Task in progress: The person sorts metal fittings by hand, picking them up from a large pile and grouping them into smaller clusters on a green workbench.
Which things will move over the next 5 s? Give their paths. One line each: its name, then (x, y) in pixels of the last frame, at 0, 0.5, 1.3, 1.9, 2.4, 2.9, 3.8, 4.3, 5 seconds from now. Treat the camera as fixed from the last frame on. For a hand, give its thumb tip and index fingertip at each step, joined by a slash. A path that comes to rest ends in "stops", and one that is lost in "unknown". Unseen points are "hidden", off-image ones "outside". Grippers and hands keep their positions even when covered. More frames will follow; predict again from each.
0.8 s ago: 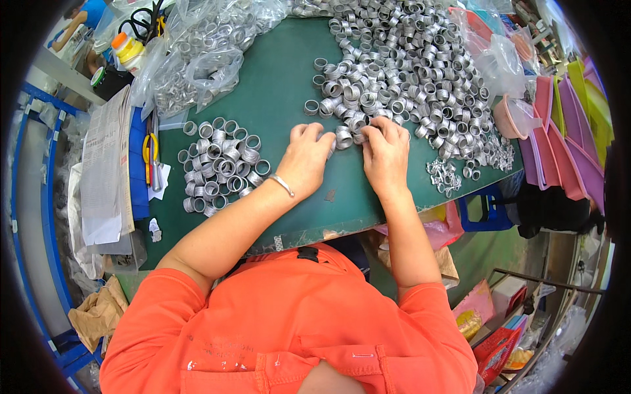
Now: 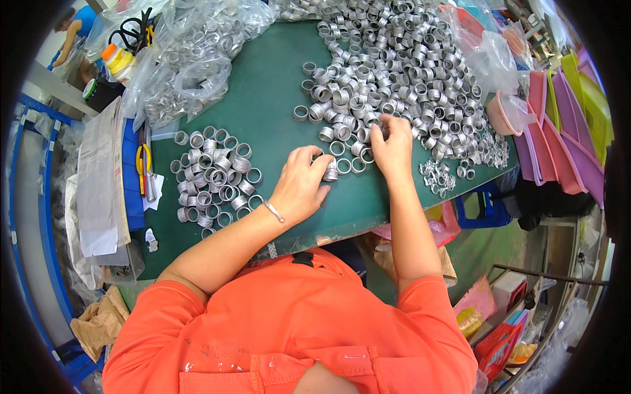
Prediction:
silver threaded metal ring: (379, 126) (453, 198) hidden hidden hidden hidden hidden hidden hidden
silver threaded metal ring: hidden (320, 111) (381, 179) hidden hidden hidden hidden hidden hidden
silver threaded metal ring: hidden hidden (327, 134) (327, 134) (337, 178) (441, 226) (443, 218) hidden hidden
silver threaded metal ring: hidden (307, 176) (307, 176) (307, 176) (307, 176) (307, 176) (307, 176) (317, 185) (319, 181)
left hand: (323, 188)/(331, 158) (310, 133)/(322, 118) (372, 191)/(374, 176) (322, 135)/(324, 122) (333, 176)/(333, 172) (303, 176)/(303, 144) (313, 186)/(316, 162) (317, 193)/(323, 164) (316, 193)/(322, 166)
right hand: (376, 126)/(381, 120) (453, 200)/(459, 197) (369, 181)/(377, 160) (432, 193)/(437, 186) (330, 193)/(346, 159) (435, 221)/(442, 216) (442, 221)/(447, 213) (391, 158)/(390, 148) (425, 182)/(427, 174)

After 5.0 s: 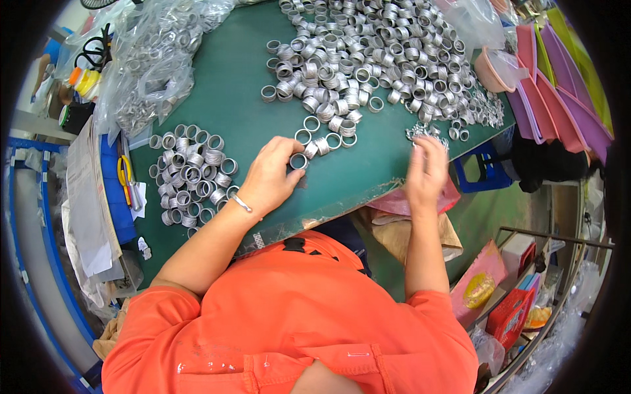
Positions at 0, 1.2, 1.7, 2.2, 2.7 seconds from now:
silver threaded metal ring: hidden hidden (339, 50) (358, 119) (441, 184)
silver threaded metal ring: hidden hidden hidden (292, 101) (303, 142)
left hand: (298, 174)/(300, 145) (308, 170)/(309, 150) (292, 156)/(290, 135) (291, 111)/(286, 103) (302, 153)/(299, 127)
right hand: (414, 148)/(416, 139) (355, 83)/(362, 82) (335, 48)/(345, 50) (358, 132)/(379, 107) (438, 184)/(442, 179)

